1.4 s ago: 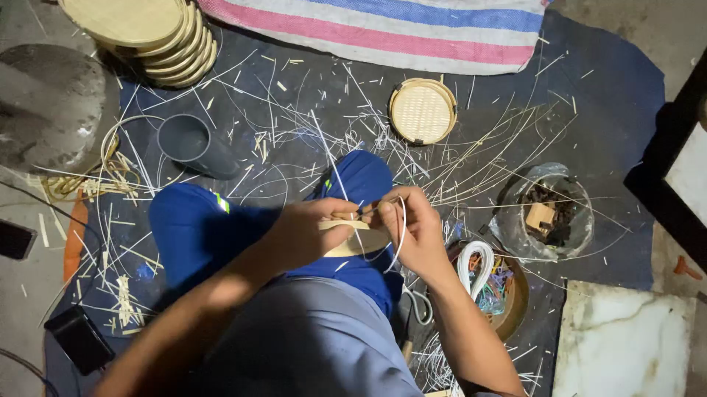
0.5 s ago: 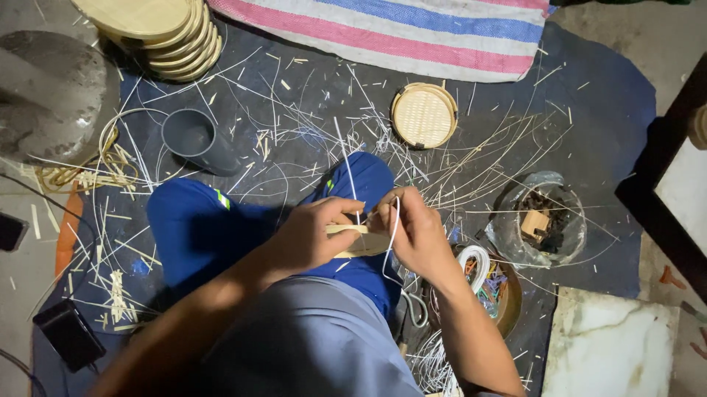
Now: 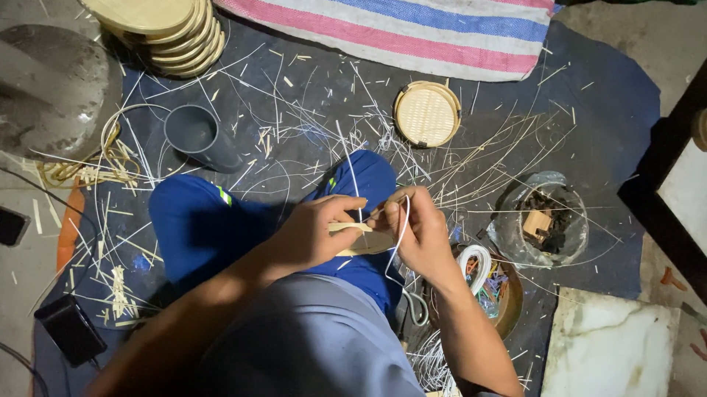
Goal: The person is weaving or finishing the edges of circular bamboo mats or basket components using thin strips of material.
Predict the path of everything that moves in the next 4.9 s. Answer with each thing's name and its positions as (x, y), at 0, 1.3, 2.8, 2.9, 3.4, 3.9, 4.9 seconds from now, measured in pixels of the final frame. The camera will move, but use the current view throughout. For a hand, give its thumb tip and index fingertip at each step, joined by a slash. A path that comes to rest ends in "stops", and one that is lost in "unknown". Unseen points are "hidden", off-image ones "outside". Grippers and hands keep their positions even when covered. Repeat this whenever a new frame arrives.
round woven bamboo tray: (358, 237) (356, 237) (346, 223) (337, 214) (335, 217) (321, 188) (309, 195)
white binding strip: (400, 234) (377, 242) (338, 233) (335, 209) (326, 220) (332, 189) (318, 186)
left hand: (356, 231)/(359, 202) (358, 232)/(361, 200) (338, 201)/(336, 186) (320, 191)/(321, 180) (326, 197)/(324, 182) (299, 168)/(296, 155) (308, 171)/(306, 154)
right hand: (390, 204)/(390, 204) (375, 217)/(377, 211) (344, 223)/(338, 217) (357, 224)/(351, 217) (331, 217)/(334, 209) (380, 220)/(383, 216) (343, 171)/(346, 165)

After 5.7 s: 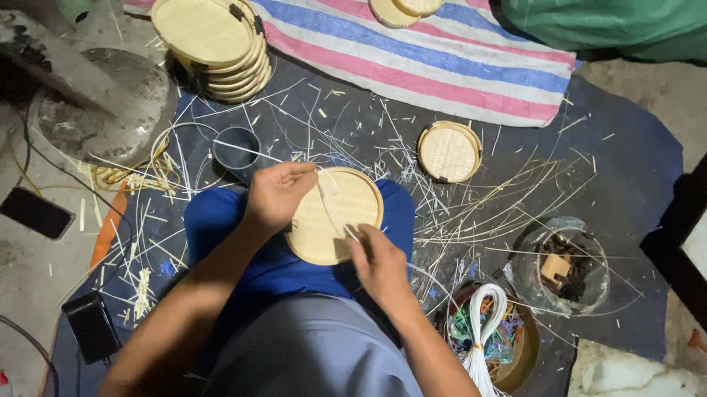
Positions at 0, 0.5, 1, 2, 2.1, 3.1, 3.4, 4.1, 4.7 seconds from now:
round woven bamboo tray: (334, 216) (329, 243) (348, 256) (358, 260) (359, 259) (264, 242) (263, 240) (210, 258) (223, 249)
white binding strip: (335, 210) (347, 222) (356, 231) (335, 235) (335, 234) (231, 184) (232, 181) (161, 202) (175, 192)
long thin bamboo strip: hidden hidden hidden hidden hidden hidden hidden (508, 210) (521, 198)
left hand: (314, 179)/(316, 168) (339, 214)/(343, 207) (355, 242)/(352, 234) (355, 236)/(355, 225) (356, 234)/(357, 224) (243, 189)/(246, 187) (242, 181)/(245, 185) (163, 196)/(186, 182) (157, 184)/(193, 184)
right hand: (351, 241)/(356, 231) (370, 236)/(369, 235) (380, 238)/(365, 233) (362, 232)/(352, 228) (366, 231)/(353, 227) (440, 236)/(439, 245) (438, 230)/(435, 239) (455, 238)/(456, 249) (467, 218)/(468, 224)

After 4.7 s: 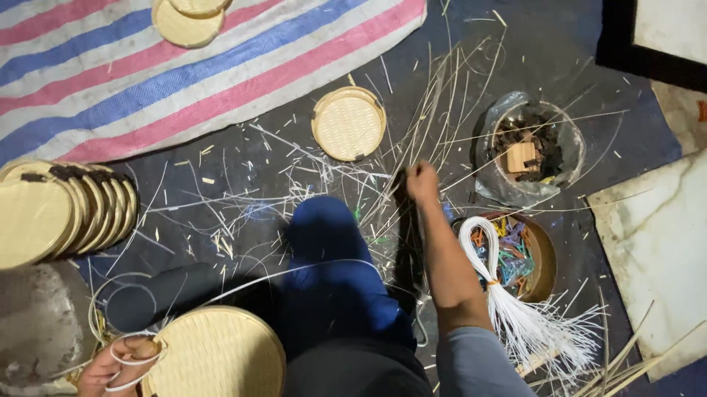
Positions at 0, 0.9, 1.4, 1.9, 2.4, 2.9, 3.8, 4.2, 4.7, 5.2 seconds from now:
round woven bamboo tray: (215, 364) outside outside outside outside outside outside outside (238, 339) (250, 339)
white binding strip: (133, 358) (142, 376) (150, 371) (159, 365) (165, 365) (168, 364) (163, 378) (168, 369) (209, 323) (223, 327)
long thin bamboo strip: (444, 110) (263, 237) (222, 285) (214, 281) (207, 285) (196, 302) (303, 309) (309, 304) (293, 235) (291, 236)
left hand: (109, 368)/(144, 337) (137, 376)/(151, 366) (144, 369)/(171, 376) (163, 379)/(188, 359) (169, 380)/(193, 359) (180, 374)/(196, 358) (173, 380)/(181, 372) (178, 366)/(184, 363) (215, 320)/(207, 310) (228, 322)/(226, 317)
right hand: (409, 165)/(415, 169) (260, 251)/(234, 248) (206, 314)/(172, 326) (199, 320)/(165, 339) (193, 326)/(164, 343) (184, 351)/(158, 361) (192, 363)/(192, 355) (194, 356)/(198, 352) (234, 309)/(245, 325) (245, 307)/(252, 320)

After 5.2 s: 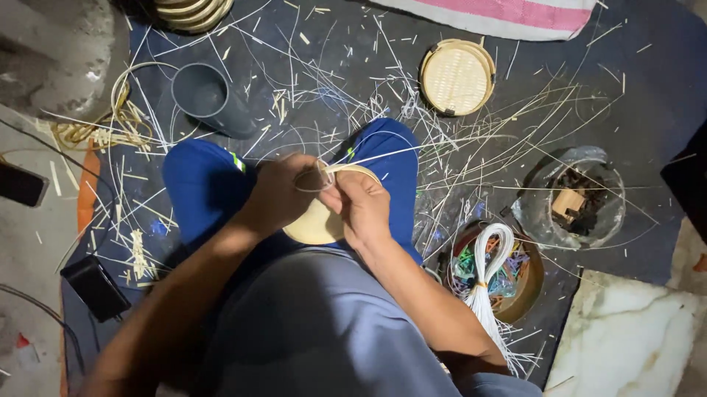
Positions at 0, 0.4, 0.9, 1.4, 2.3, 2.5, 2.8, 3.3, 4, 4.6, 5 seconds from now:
round woven bamboo tray: (329, 205) (330, 205) (325, 203) (330, 208) (332, 206) (330, 202) (314, 221) stops
white binding strip: (315, 179) (315, 179) (304, 176) (312, 187) (321, 175) (319, 169) (307, 173) (304, 170) (308, 175) (332, 182) (339, 190)
long thin bamboo strip: (436, 144) (434, 142) (434, 152) (451, 179) (458, 187) (461, 190) (452, 198) (448, 196) (442, 214) (444, 218) (442, 223)
right hand: (341, 177)/(341, 191) (341, 175)/(334, 178) (348, 169)/(349, 160) (345, 187)/(338, 177) (343, 176)/(339, 167) (344, 169)/(341, 160) (337, 177)/(333, 170) (334, 172)/(333, 168) (324, 198)/(326, 189) (337, 201)/(342, 196) (331, 208)/(332, 198)

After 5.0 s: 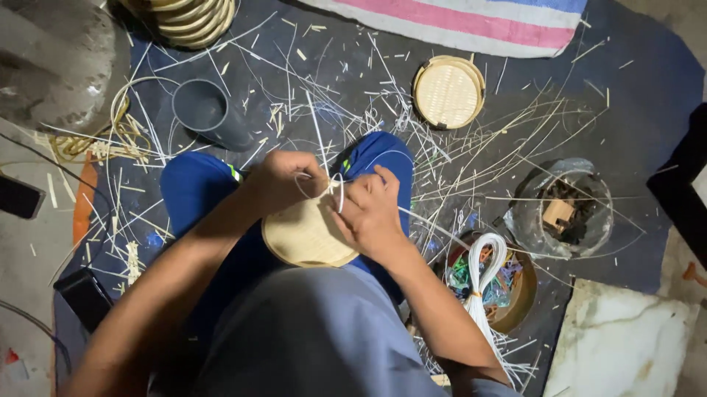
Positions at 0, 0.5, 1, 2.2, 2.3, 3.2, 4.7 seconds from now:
white binding strip: (337, 193) (342, 201) (354, 201) (345, 204) (346, 204) (349, 199) (307, 175)
long thin bamboo strip: (436, 227) (436, 221) (439, 223) (447, 203) (448, 204) (438, 223) (443, 211)
left hand: (324, 183)/(319, 183) (320, 187)/(317, 186) (322, 186)/(318, 186) (332, 187)/(330, 181) (333, 186)/(333, 179) (330, 179)/(329, 176) (324, 171)/(322, 172)
right hand: (328, 210)/(330, 201) (345, 229)/(340, 214) (351, 249)/(353, 243) (341, 189)/(341, 181) (341, 187)/(341, 182) (344, 192)/(344, 178) (323, 198)/(321, 181)

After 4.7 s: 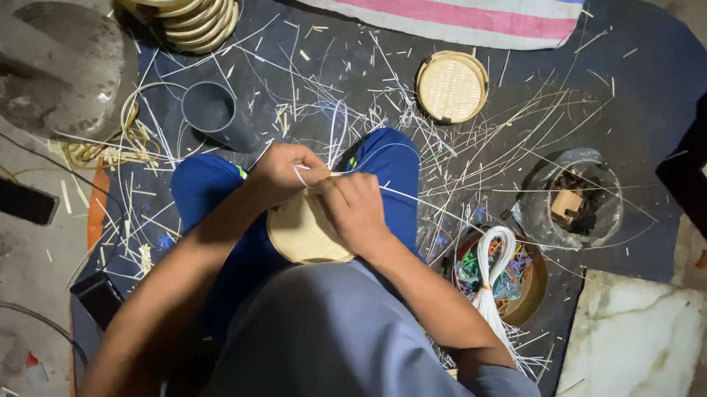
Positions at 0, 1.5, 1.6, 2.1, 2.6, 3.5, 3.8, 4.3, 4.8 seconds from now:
round woven bamboo tray: (317, 219) (313, 223) (315, 224) (314, 222) (314, 223) (336, 229) (362, 218) (350, 202) (338, 207)
white binding strip: (306, 179) (289, 189) (288, 183) (314, 200) (267, 226) (371, 276) (385, 287) (349, 296) (351, 109)
left hand: (323, 175)/(320, 176) (321, 180)/(322, 179) (322, 179)/(323, 180) (318, 176)/(318, 175) (320, 179)/(318, 177) (345, 203)/(343, 199) (361, 200)/(363, 195) (355, 221)/(339, 209) (342, 219)/(336, 214)
right hand: (322, 201)/(319, 184) (314, 202)/(318, 189) (318, 202)/(319, 190) (317, 230)/(327, 233) (329, 215)/(323, 201) (358, 191)/(358, 196) (378, 192)/(376, 193) (371, 208)/(369, 212) (358, 215)/(356, 224)

